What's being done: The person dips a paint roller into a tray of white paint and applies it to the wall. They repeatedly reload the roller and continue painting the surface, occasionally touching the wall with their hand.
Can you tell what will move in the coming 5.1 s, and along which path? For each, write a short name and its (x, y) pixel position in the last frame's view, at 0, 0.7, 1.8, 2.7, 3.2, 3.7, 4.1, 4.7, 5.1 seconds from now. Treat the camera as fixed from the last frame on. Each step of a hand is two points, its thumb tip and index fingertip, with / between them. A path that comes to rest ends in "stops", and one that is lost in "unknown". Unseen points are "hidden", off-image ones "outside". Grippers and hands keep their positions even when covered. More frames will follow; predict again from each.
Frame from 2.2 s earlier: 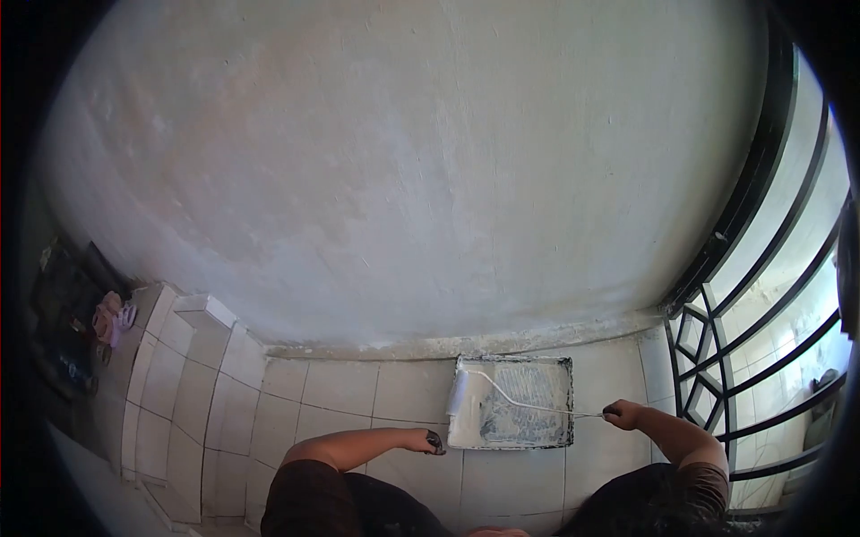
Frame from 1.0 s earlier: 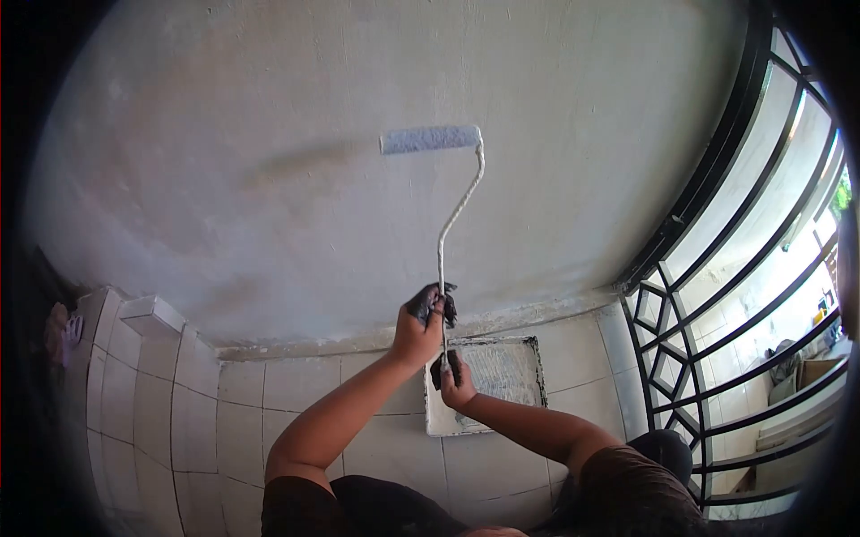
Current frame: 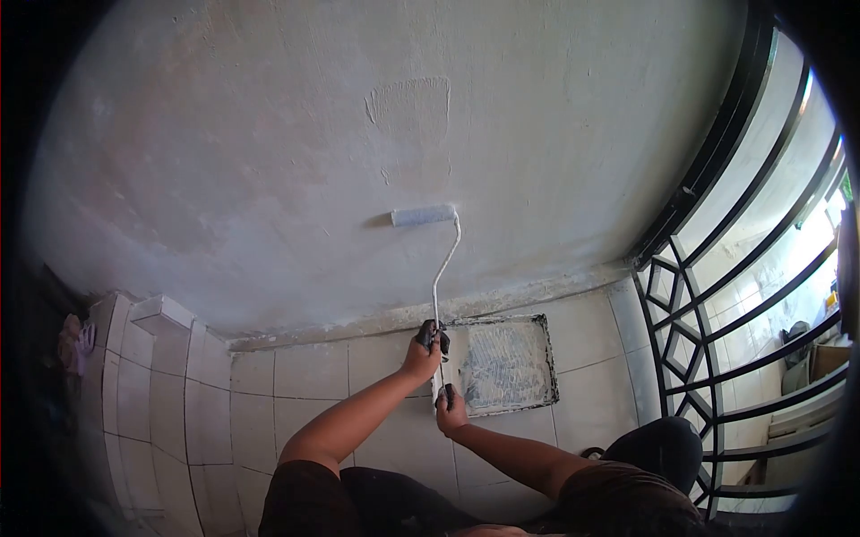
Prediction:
long-handled paint roller: (435, 282) (424, 162) (443, 231) (422, 279) (397, 132) (416, 283) (415, 240) (428, 229) (426, 288)
left hand: (438, 334)/(439, 332) (440, 231)/(439, 228) (451, 293)/(448, 285) (430, 327)/(428, 321) (424, 212)/(420, 209) (424, 335)/(420, 332) (424, 303)/(421, 296) (438, 290)/(434, 281) (432, 341)/(427, 334)
right hand: (441, 394)/(441, 395) (435, 321)/(438, 319) (443, 359)/(444, 357) (434, 386)/(435, 386) (432, 301)/(439, 302) (424, 393)/(425, 395) (421, 367)/(422, 368) (437, 351)/(436, 352) (428, 394)/(426, 398)

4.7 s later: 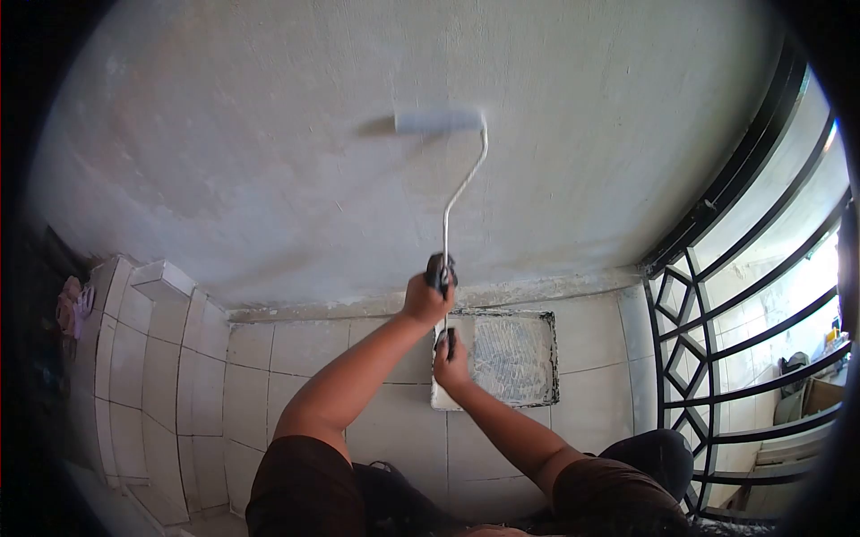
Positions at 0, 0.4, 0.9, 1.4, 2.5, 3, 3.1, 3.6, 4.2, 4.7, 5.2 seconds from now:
long-handled paint roller: (446, 212) (438, 273) (473, 111) (455, 239) (452, 214) (445, 226) (449, 205) (469, 110) (434, 229) (504, 209) (569, 311)
left hand: (451, 277)/(448, 267) (439, 329)/(434, 321) (474, 201)/(467, 186) (455, 292)/(452, 285) (444, 272)/(442, 257) (442, 285)/(440, 271) (445, 268)/(443, 253) (464, 207)/(460, 187) (426, 294)/(424, 284) (435, 312)/(441, 287) (392, 400)/(396, 379)
right hand: (443, 340)/(442, 341) (428, 383)/(427, 387) (456, 293)/(455, 297) (440, 350)/(438, 350) (431, 330)/(428, 325) (427, 342)/(423, 343) (430, 331)/(427, 334) (446, 297)/(441, 308) (406, 361)/(402, 365) (452, 365)/(445, 349) (590, 377)/(601, 370)

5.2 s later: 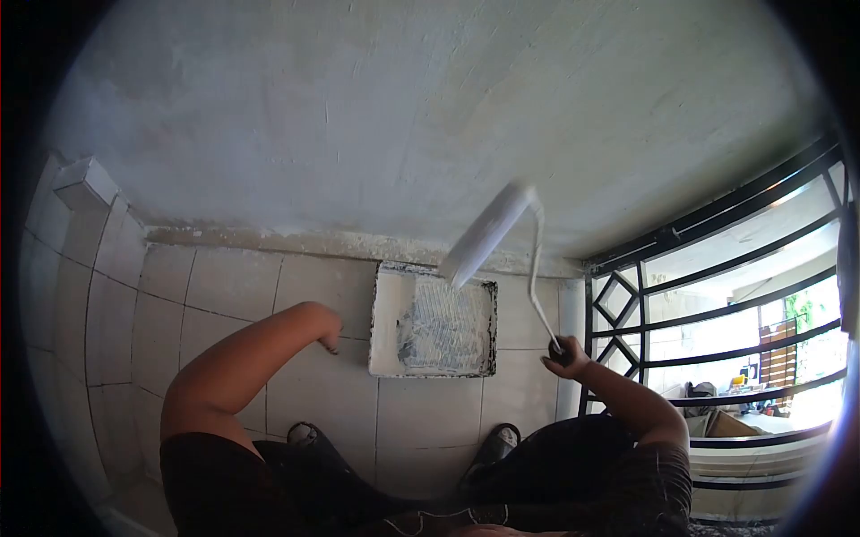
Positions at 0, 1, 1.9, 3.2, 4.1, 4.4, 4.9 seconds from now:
long-handled paint roller: (532, 291) (455, 333) (443, 348) (463, 244) (419, 246) (404, 272) (424, 224)
left hand: (331, 357)/(334, 332) (308, 335)/(311, 317) (309, 331)/(311, 312) (467, 291)/(464, 279) (413, 291)/(411, 281) (398, 313)/(394, 305) (422, 275)/(422, 265)
right hand: (543, 361)/(555, 355) (547, 361)/(551, 357) (535, 358)/(542, 352) (438, 368)/(437, 351) (388, 377)/(388, 379) (385, 400)/(385, 407) (384, 362)/(384, 363)

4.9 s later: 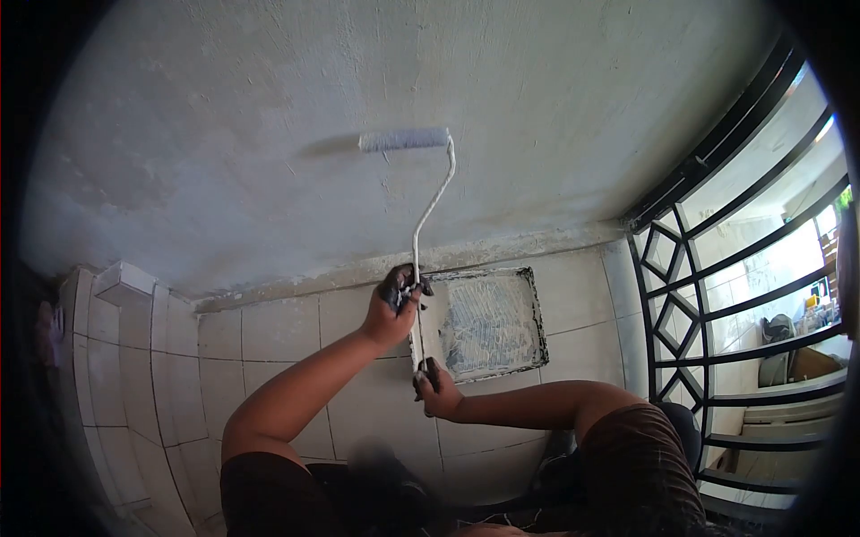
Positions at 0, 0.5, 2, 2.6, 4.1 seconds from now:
long-handled paint roller: (417, 235) (415, 261) (420, 280) (384, 228) (484, 255)
left hand: (419, 288)/(417, 277) (418, 308)/(416, 296) (426, 329)/(419, 309) (402, 284)/(396, 271) (443, 361)/(443, 344)
right hand: (418, 376)/(419, 376) (423, 393)/(424, 393) (426, 408)/(428, 412) (406, 370)/(409, 365) (565, 339)/(562, 324)

